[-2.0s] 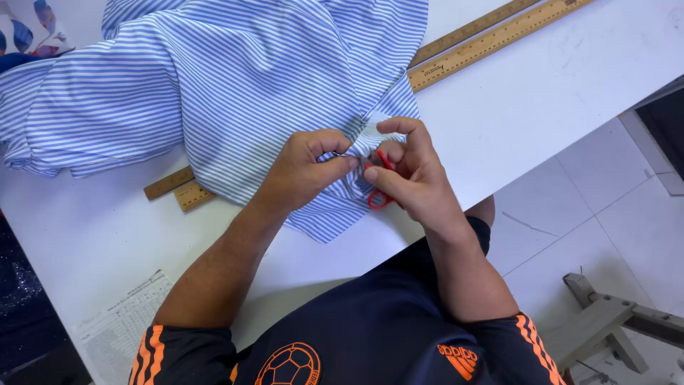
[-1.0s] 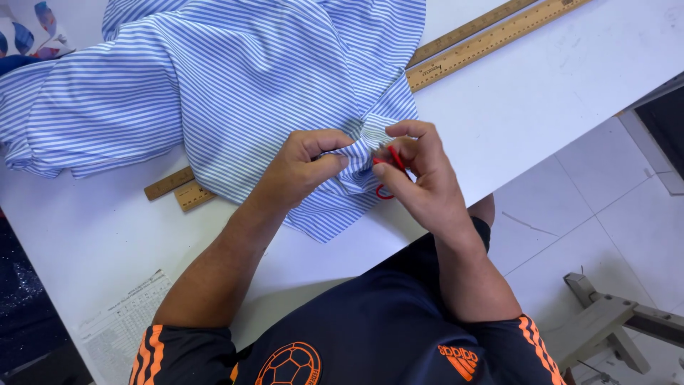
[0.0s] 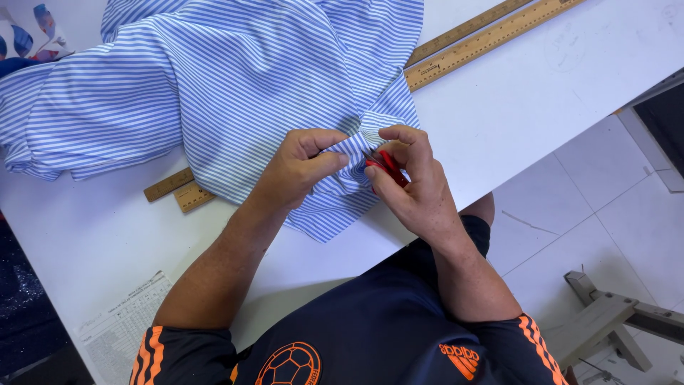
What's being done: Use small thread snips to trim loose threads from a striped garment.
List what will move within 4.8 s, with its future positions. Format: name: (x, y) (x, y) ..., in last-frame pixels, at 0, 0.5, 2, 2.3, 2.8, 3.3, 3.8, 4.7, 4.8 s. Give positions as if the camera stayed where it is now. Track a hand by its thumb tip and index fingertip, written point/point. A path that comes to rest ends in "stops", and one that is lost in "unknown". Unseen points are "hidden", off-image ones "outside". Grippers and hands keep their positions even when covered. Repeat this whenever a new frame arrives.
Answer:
red thread snips: (388, 168) (388, 169) (388, 172) (396, 184) (415, 151) (401, 137) (382, 161) stops
left hand: (340, 159)/(363, 146) (342, 160)/(362, 149) (354, 161)/(361, 168) (357, 163)/(360, 171) (351, 164)/(363, 168) (342, 152)/(360, 145) (338, 150)/(355, 139) (338, 150)/(357, 144) (339, 150)/(358, 144)
right hand: (371, 170)/(381, 135) (371, 171)/(381, 136) (379, 163)/(391, 122) (388, 173)/(388, 130) (395, 150)/(405, 86) (387, 136)/(396, 89) (368, 162)/(375, 121) (365, 165)/(372, 124) (364, 165)/(371, 124)

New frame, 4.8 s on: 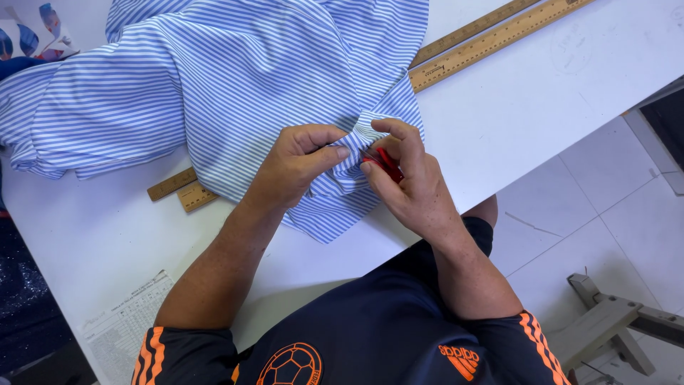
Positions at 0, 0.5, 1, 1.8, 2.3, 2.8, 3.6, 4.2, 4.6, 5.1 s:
red thread snips: (384, 165) (385, 165) (386, 165) (398, 183) (416, 178) (404, 156) (391, 173) (386, 173) (390, 181) (391, 173)
left hand: (344, 150)/(363, 144) (342, 153)/(358, 149) (346, 154)/(362, 156) (358, 156)/(363, 163) (356, 159)/(368, 164) (353, 157)/(370, 153) (350, 155)/(367, 151) (351, 159)/(364, 163) (356, 154)/(364, 162) (358, 157)/(361, 167)
right hand: (368, 165)/(376, 124) (371, 165)/(378, 124) (369, 167)/(378, 125) (388, 171)/(387, 127) (410, 172)/(417, 118) (387, 158)/(403, 108) (375, 176)/(382, 129) (373, 171)/(389, 118) (375, 173)/(389, 116) (377, 164)/(395, 114)

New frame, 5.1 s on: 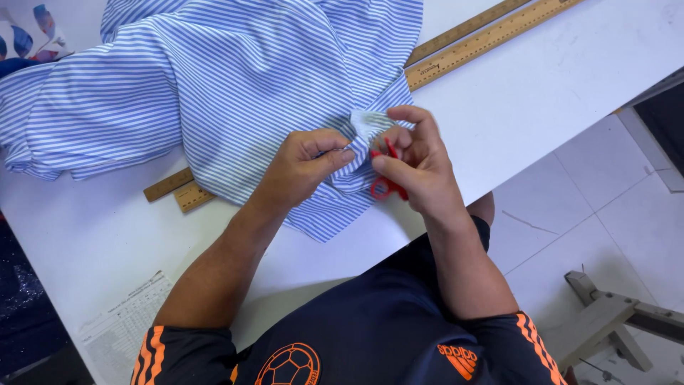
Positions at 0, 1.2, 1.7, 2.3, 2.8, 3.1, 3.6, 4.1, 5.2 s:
blue and white striped garment: (258, 93) (259, 93) (262, 92) (272, 92) (257, 84) (251, 79) (249, 81) (250, 83) (256, 85)
red thread snips: (388, 171) (395, 163) (423, 153) (386, 138) (423, 112) (425, 122) (422, 123) (387, 158) (382, 158)
left hand: (355, 155)/(358, 165) (353, 152)/(361, 163) (351, 153)/(367, 153) (347, 163)/(358, 162) (320, 135)/(334, 133) (321, 135)/(333, 127) (334, 135)/(347, 134) (332, 137)/(353, 138) (337, 141)/(356, 148)
right hand: (375, 162)/(391, 112) (387, 151)/(399, 109) (416, 143)/(422, 86) (376, 149)/(351, 101) (395, 114)/(412, 63) (400, 118)/(426, 74) (396, 119)/(422, 80) (367, 157)/(373, 134) (362, 158)/(370, 133)

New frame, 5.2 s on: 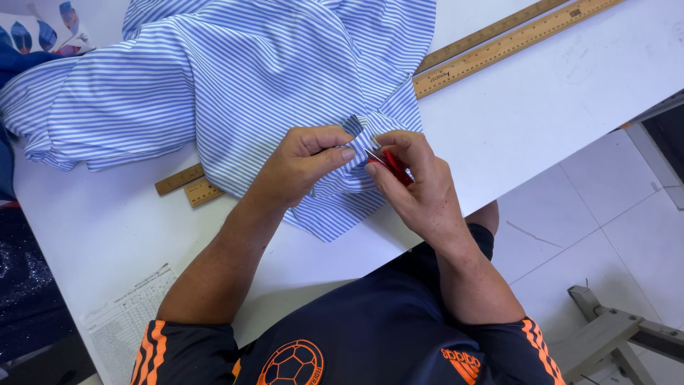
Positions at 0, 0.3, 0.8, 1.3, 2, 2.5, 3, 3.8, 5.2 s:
red thread snips: (391, 167) (382, 170) (384, 167) (384, 171) (396, 174) (520, 30) (519, 36) (404, 152) (390, 195)
left hand: (348, 149)/(367, 156) (351, 153)/(364, 161) (356, 158)/(369, 159) (358, 164)/(370, 169) (350, 135)/(358, 142) (345, 128)/(352, 134) (331, 136)/(344, 130) (335, 143)/(350, 149) (341, 144)/(352, 152)
right hand: (371, 166)/(380, 141) (365, 173)/(385, 131) (373, 170)/(388, 129) (378, 174)/(385, 131) (373, 159)/(368, 165) (508, 25)/(519, 25) (512, 11)/(503, 8) (376, 151)/(363, 114) (379, 188)/(374, 162)

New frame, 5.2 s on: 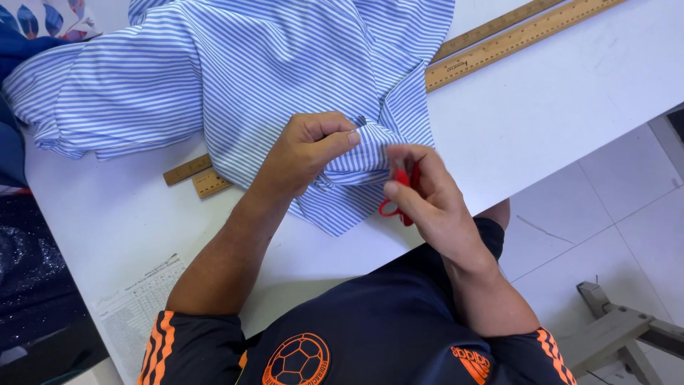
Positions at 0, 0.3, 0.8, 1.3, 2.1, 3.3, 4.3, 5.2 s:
red thread snips: (404, 191) (412, 186) (395, 169) (390, 166) (390, 166) (399, 170) (398, 171) (403, 169)
left hand: (355, 138)/(366, 146) (355, 134)/(366, 148) (354, 133)/(363, 155) (354, 134)/(362, 158) (359, 136)/(369, 158) (368, 145)/(379, 151) (375, 148)/(382, 155) (365, 143)/(378, 151)
right hand: (392, 183)/(388, 156) (405, 182)/(404, 156) (379, 175)/(391, 151) (375, 172)/(387, 149) (374, 171)/(387, 147) (381, 173)/(393, 149) stops

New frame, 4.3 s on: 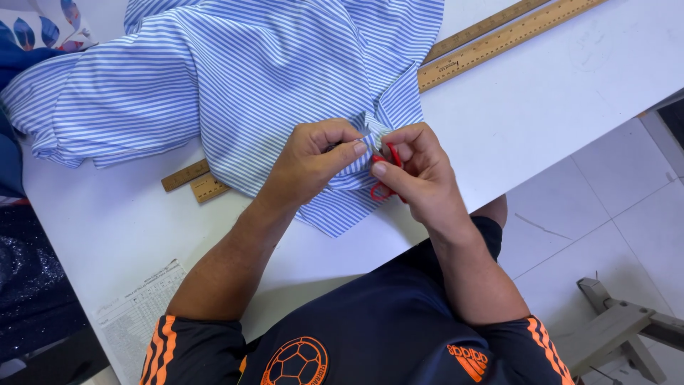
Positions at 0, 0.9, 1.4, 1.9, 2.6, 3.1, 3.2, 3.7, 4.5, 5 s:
left hand: (363, 147)/(370, 153) (354, 142)/(367, 149) (353, 141)/(368, 148) (354, 143)/(367, 148) (355, 144)/(367, 152) (364, 146)/(372, 156) (362, 144)/(372, 152) (357, 142)/(369, 142) stops

